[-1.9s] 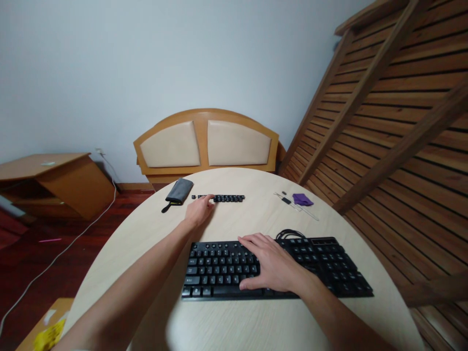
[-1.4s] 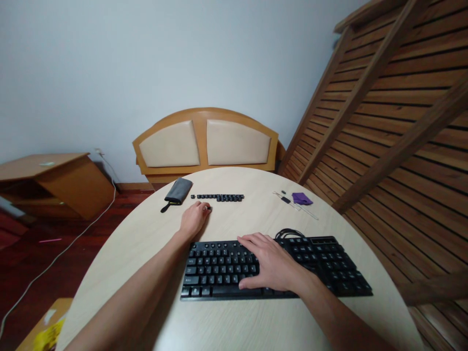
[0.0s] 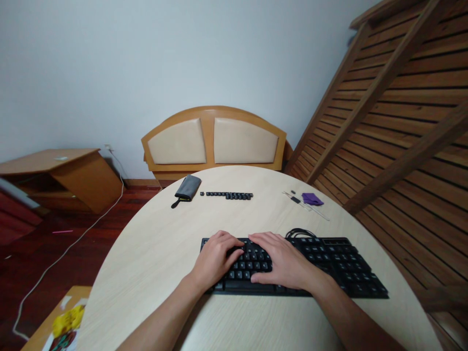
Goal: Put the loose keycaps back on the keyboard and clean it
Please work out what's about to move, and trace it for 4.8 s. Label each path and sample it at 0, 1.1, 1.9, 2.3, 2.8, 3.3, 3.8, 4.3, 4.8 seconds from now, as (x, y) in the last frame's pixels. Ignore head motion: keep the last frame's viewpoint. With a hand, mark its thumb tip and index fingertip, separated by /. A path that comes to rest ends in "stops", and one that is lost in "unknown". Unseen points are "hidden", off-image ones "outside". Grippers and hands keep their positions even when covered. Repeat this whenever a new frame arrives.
black keyboard: (287, 266) (287, 266) (287, 266) (287, 266) (292, 276) (292, 276) (289, 274) (266, 261) (267, 261)
left hand: (242, 251)/(245, 248) (240, 250)/(243, 249) (239, 251)/(242, 250) (234, 250)/(237, 250) (235, 257)/(239, 255) (235, 258)/(239, 256) (233, 255)/(236, 254) (217, 244)/(220, 246) (215, 243)/(217, 245)
right hand: (253, 281)/(247, 239) (253, 284)/(244, 251) (254, 283)/(244, 251) (247, 255)/(243, 252) (246, 256)/(243, 255) (247, 257)/(243, 256) (245, 256)/(240, 255) (228, 237)/(225, 235) (232, 203)/(230, 196)

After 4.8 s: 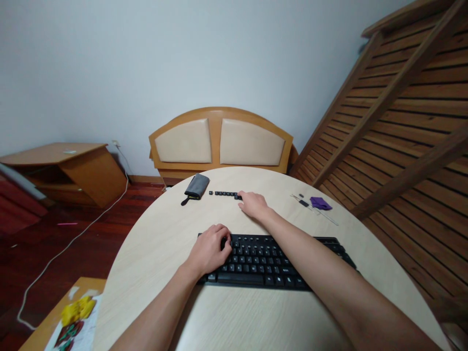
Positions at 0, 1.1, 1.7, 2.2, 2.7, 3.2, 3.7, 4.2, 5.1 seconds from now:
black keycap: (236, 198) (242, 235) (243, 243) (242, 244) (242, 244) (242, 244) (242, 245) hidden hidden
black keycap: (241, 197) (241, 197) (241, 197) (241, 197) (241, 197) (241, 197) (241, 197) (241, 197) (249, 233)
right hand: (241, 203)/(239, 196) (244, 235)/(239, 237) (245, 244)/(242, 242) (244, 245)/(243, 242) (244, 244)/(244, 243) (246, 242)/(242, 243) (246, 231)/(243, 227) (243, 205)/(242, 195) (251, 235)/(248, 235)

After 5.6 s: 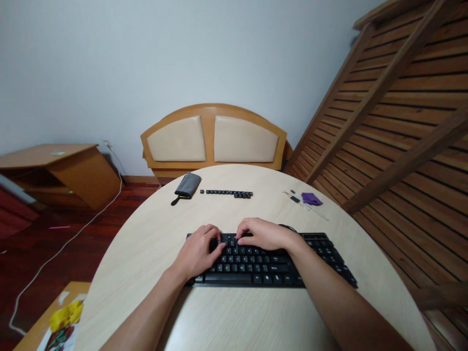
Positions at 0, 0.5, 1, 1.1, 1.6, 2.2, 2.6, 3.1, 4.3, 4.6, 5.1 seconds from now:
black keyboard: (266, 259) (266, 259) (264, 260) (263, 260) (259, 267) stops
black keycap: (236, 195) (236, 195) (236, 195) (236, 195) (236, 195) (236, 195) (236, 195) (236, 195) (235, 199) (236, 216) (243, 241)
left hand: (223, 244)/(220, 245) (223, 243)/(220, 244) (225, 245)/(228, 238) (229, 247)/(234, 236) (235, 250)/(236, 249) (235, 250)/(237, 248) (235, 249)/(236, 248) (235, 250)/(236, 248) (233, 202)/(233, 199) (235, 218)/(235, 217) (240, 246)/(244, 242)
right hand: (239, 242)/(237, 243) (240, 247)/(238, 241) (246, 251)/(240, 232) (248, 262)/(243, 231) (246, 280)/(242, 240) (247, 275)/(242, 241) (247, 274)/(243, 241) (247, 275)/(242, 242) (251, 271)/(245, 241) stops

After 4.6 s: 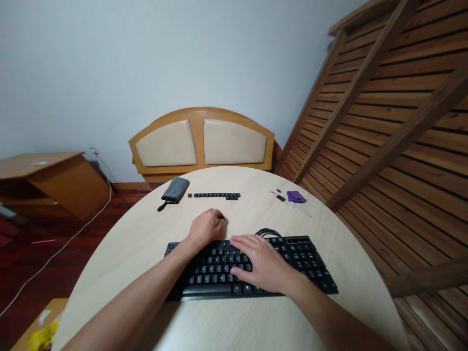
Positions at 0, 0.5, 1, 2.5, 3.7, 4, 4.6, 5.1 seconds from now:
black keycap: (222, 217) (226, 242) hidden hidden hidden hidden hidden hidden
left hand: (221, 220)/(221, 218) (224, 247)/(229, 243) (225, 252)/(230, 250) (224, 252)/(226, 254) (224, 252)/(226, 258) (223, 253)/(225, 258) (219, 247)/(224, 244) (218, 247)/(224, 245)
right hand: (234, 270)/(229, 242) (234, 269)/(228, 243) (233, 269)/(229, 245) (234, 270)/(228, 249) (235, 270)/(227, 257) (235, 271)/(226, 258) (236, 241)/(232, 233) (231, 204)/(229, 196)

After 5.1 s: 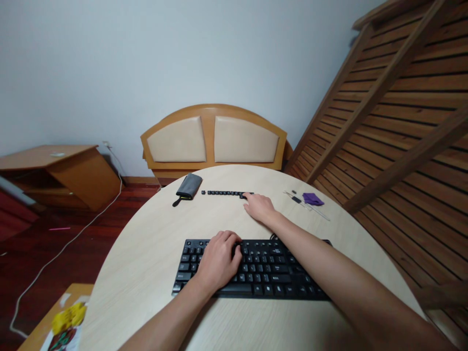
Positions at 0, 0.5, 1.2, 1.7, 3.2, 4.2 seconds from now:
black keycap: (242, 197) (241, 206) (253, 240) (256, 246) (255, 249) hidden
right hand: (247, 203)/(244, 195) (242, 208)/(242, 206) (255, 241)/(252, 243) (256, 248)/(253, 249) stops

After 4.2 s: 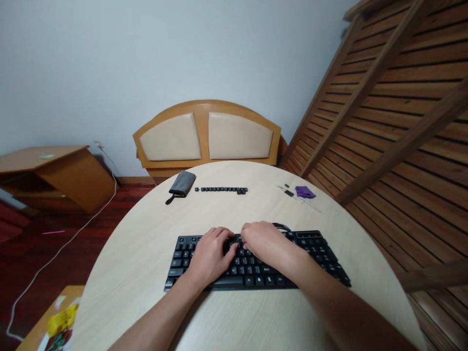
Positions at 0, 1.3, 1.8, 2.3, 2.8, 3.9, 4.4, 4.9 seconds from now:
black keycap: (239, 193) (238, 194) (244, 220) (249, 239) (250, 241) hidden hidden hidden
right hand: (247, 243)/(246, 242) (240, 197)/(238, 194) (247, 220)/(244, 219) (254, 243)/(249, 242) (255, 244)/(251, 244) (252, 248)/(251, 244) stops

